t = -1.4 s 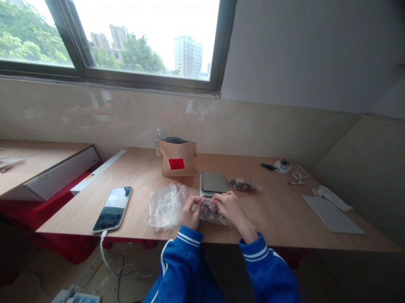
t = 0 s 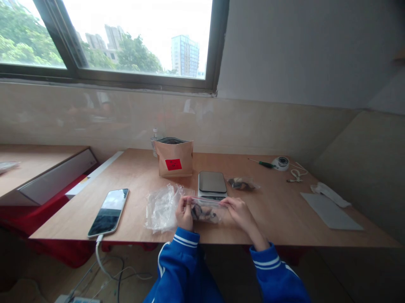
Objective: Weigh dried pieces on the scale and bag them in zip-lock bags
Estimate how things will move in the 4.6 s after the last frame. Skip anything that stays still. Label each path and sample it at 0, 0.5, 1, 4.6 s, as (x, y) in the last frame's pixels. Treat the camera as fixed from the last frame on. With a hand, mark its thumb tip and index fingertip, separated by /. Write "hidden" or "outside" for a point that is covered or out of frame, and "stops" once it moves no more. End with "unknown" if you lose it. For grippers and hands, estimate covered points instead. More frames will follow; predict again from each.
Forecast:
filled clear zip-lock bag: (208, 212) (247, 198) (251, 197) (256, 200)
brown paper pouch with red label: (175, 158) (175, 158) (175, 158) (179, 172)
left hand: (189, 198)/(192, 202) (190, 197)/(197, 202) (192, 198)/(197, 203) (177, 177)/(183, 178)
right hand: (223, 202)/(218, 205) (262, 185)/(261, 181) (248, 200)/(251, 192) (257, 200)/(255, 197)

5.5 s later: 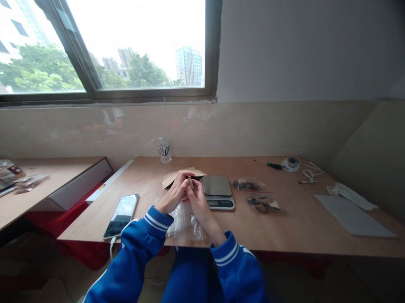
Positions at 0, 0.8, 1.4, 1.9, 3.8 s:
bunch of pale dried pieces: (189, 181) (216, 182) stops
left hand: (186, 179)/(193, 175) (172, 183)/(172, 182) (175, 193)/(176, 188) (175, 186)/(175, 185) (177, 192)/(176, 190)
right hand: (188, 187)/(189, 181) (216, 185)/(218, 184) (178, 193)/(171, 188) (182, 196)/(177, 189) (187, 198)/(183, 199)

